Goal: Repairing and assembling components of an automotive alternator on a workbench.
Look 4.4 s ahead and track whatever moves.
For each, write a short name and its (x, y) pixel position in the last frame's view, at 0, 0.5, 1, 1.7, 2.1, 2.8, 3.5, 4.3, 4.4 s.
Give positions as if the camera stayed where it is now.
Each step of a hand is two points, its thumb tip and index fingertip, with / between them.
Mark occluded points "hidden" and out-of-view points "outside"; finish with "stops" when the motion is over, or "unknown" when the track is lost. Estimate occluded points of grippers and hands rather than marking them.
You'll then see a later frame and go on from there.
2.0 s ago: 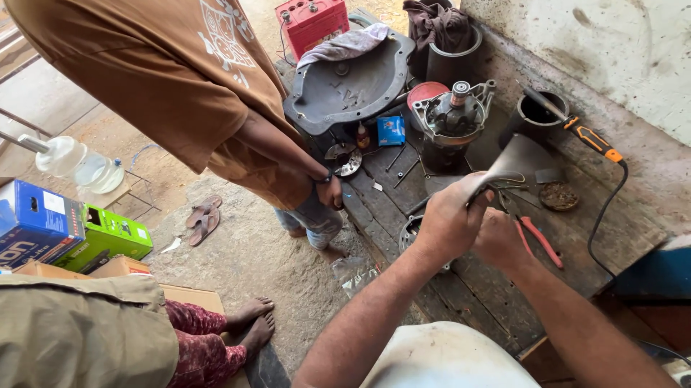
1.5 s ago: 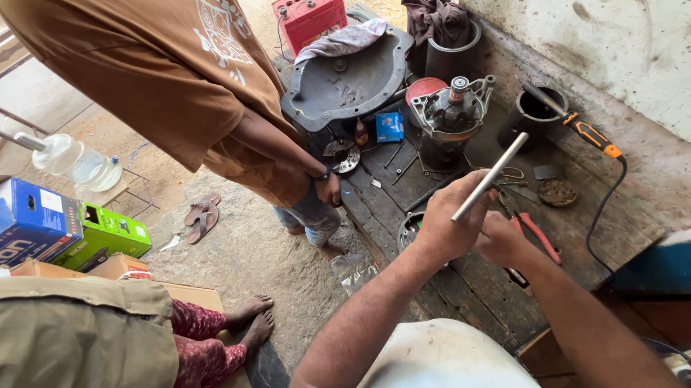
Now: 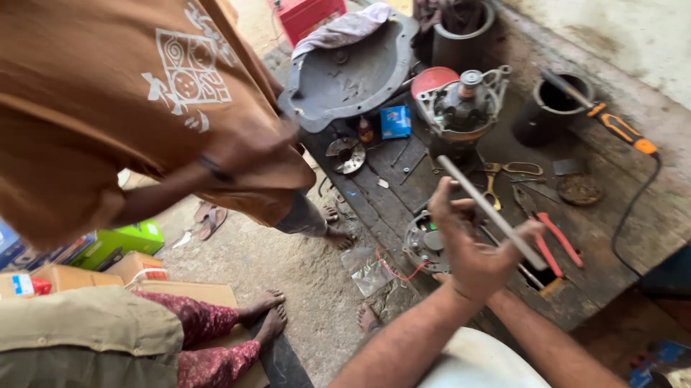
silver T-handle socket wrench: (488, 212) (560, 223) (542, 234) (559, 261) (540, 220) (442, 196) (415, 194) stops
dark T-handle screwdriver: (491, 235) (491, 235) (491, 235) (491, 235) (491, 235) (491, 204) (539, 222) (510, 209) (506, 205)
left hand: (532, 228)/(448, 182) (608, 270)/(517, 184) (538, 235)/(571, 196) (530, 245)/(591, 257) (547, 216)/(588, 206) (451, 195)/(468, 178) (458, 206)/(476, 197) (391, 279)/(389, 261) (385, 287)/(383, 269)
right hand: (421, 255)/(426, 236) (437, 258)/(434, 248) (479, 258)/(467, 254) (463, 285)/(470, 260) (465, 292)/(469, 258) (508, 248)/(513, 235) (573, 279)/(580, 262) (507, 224)/(506, 211) (505, 221)/(504, 207)

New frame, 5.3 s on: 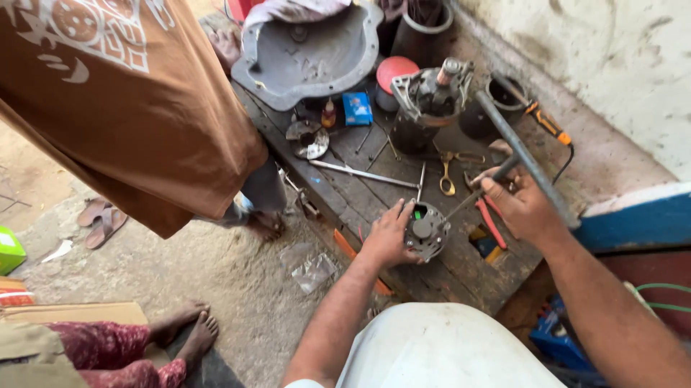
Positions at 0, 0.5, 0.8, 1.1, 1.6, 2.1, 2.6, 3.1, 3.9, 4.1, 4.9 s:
dark T-handle screwdriver: (488, 183) (477, 191) (490, 191) (495, 192) (497, 189) (494, 187) (504, 185) (507, 196) (508, 199) (506, 201) (504, 190)
left hand: (419, 263)/(410, 201) (416, 274)/(424, 226) (418, 278)/(416, 219) (419, 279)/(411, 221) (428, 272)/(406, 218) (429, 275)/(411, 221) (429, 275)/(412, 224) (427, 277)/(413, 224) (429, 276)/(413, 226) stops
right hand: (487, 190)/(484, 181) (520, 194)/(494, 170) (545, 187)/(511, 170) (518, 174)/(532, 133) (546, 192)/(525, 164) (555, 197)/(523, 175) (558, 193)/(524, 163) (536, 190)/(570, 186) (575, 194)/(534, 189) (563, 193)/(528, 181) (539, 206)/(564, 184)

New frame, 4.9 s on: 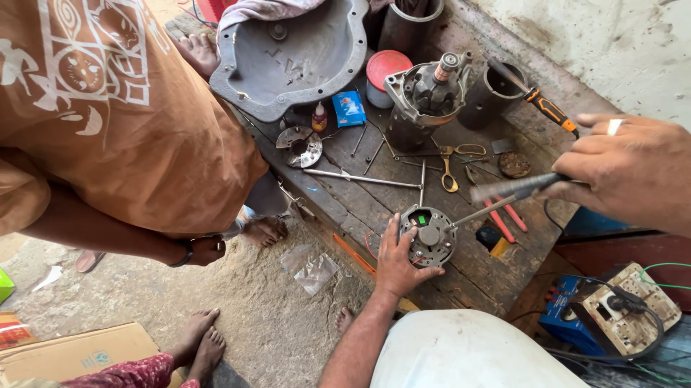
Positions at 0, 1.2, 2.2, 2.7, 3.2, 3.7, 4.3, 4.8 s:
dark T-handle screwdriver: (512, 197) (507, 195) (499, 219) (428, 195) (429, 190) stops
left hand: (442, 274)/(415, 228) (440, 272)/(410, 231) (414, 254)/(420, 241) (418, 255)/(417, 241) (368, 284)/(355, 259) (338, 276)/(331, 268) (376, 234)/(370, 226) (418, 227)/(404, 211)
right hand: (548, 205)/(573, 180) (532, 198)/(577, 192) (547, 229)/(536, 240) (467, 207)/(460, 217) (416, 260)/(417, 248) (415, 250)/(419, 248) (416, 248)/(417, 241) (458, 282)/(459, 260)

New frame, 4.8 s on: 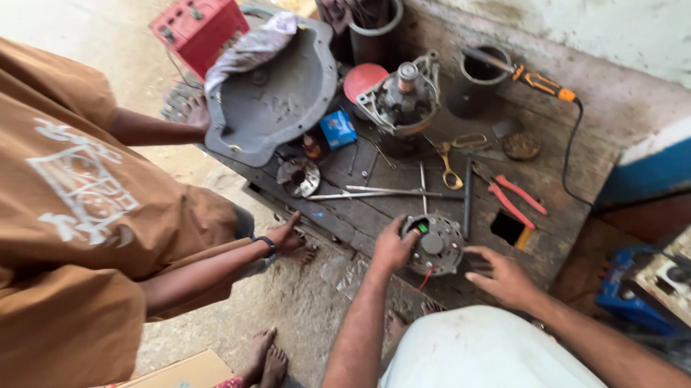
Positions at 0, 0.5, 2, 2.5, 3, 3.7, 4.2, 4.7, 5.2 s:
dark T-handle screwdriver: (421, 193) (421, 193) (498, 163) (464, 202) (422, 201) (415, 193) (482, 148) (488, 219) (455, 209)
round alternator end housing with red wire: (433, 245) (416, 246) (409, 239) (415, 250) (420, 246) (419, 241) (408, 244) stops
left hand: (417, 231)/(403, 216) (401, 256)/(378, 242) (435, 247)/(397, 216) (423, 226)/(416, 217) (421, 226)/(414, 218) (418, 224)/(412, 218) (400, 216)/(394, 197) (377, 204)/(378, 199) (375, 193)/(378, 180)
right hand: (471, 280)/(469, 255) (443, 270)/(440, 236) (550, 191)/(527, 165) (523, 184)/(481, 191) (461, 192)/(461, 186) (439, 187)/(443, 182) (542, 151)/(527, 134) (530, 261)/(515, 245) (497, 254)/(465, 228)

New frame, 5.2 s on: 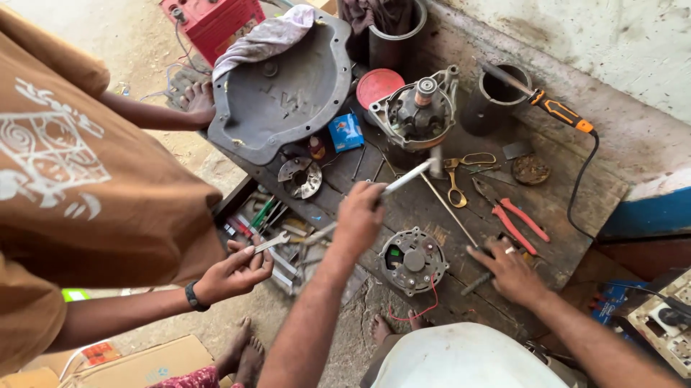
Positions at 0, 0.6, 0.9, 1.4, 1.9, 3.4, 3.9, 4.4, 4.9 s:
silver T-handle socket wrench: (380, 194) (473, 182) (461, 186) (466, 210) (446, 220) (433, 213) (466, 223) (470, 244) (452, 273)
round alternator end housing with red wire: (413, 261) (413, 261) (413, 261) (413, 261) (422, 253) (422, 246) (410, 254) (412, 250) (420, 247)
left hand: (382, 204)/(385, 190) (463, 214)/(466, 197) (459, 207)/(461, 189) (458, 246)/(454, 210) (432, 257)/(428, 231) (435, 248)/(424, 223) (441, 251)/(441, 236) (444, 270)/(443, 257) (438, 276)/(428, 235)
right hand: (496, 274)/(467, 245) (498, 269)/(480, 252) (512, 201)/(515, 175) (497, 207)/(462, 193) (453, 222)/(469, 198) (463, 208)/(477, 188) (495, 220)/(505, 192) (529, 247)/(479, 224) (527, 267)/(483, 258)

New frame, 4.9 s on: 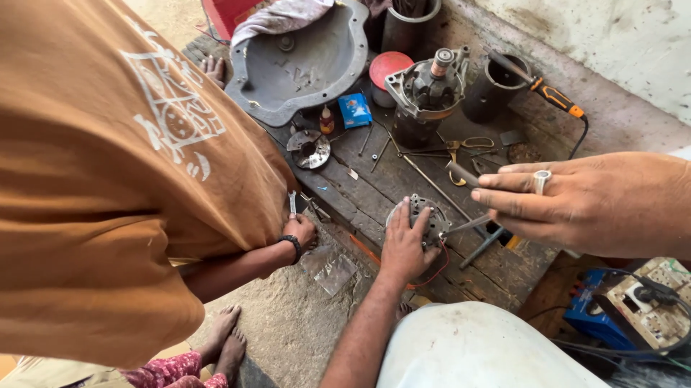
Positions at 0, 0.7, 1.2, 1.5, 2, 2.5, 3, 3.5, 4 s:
silver T-handle socket wrench: (475, 221) (477, 206) (457, 210) (462, 221) (457, 207) (475, 208) (525, 185) (471, 199) (465, 195)
left hand: (439, 252)/(432, 213) (440, 254)/(420, 208) (437, 259)/(427, 211) (438, 259)/(426, 211) (438, 257)/(428, 210) (439, 253)/(425, 207) (391, 284)/(370, 256) (369, 339)/(356, 329) (388, 332)/(377, 323)
right hand: (542, 222)/(501, 213) (517, 212)/(493, 184) (533, 220)/(490, 208) (540, 218)/(525, 216) (519, 225)/(508, 220) (514, 215)/(518, 190) (560, 205)/(581, 211) (505, 220)/(498, 212) (436, 279)/(426, 281)

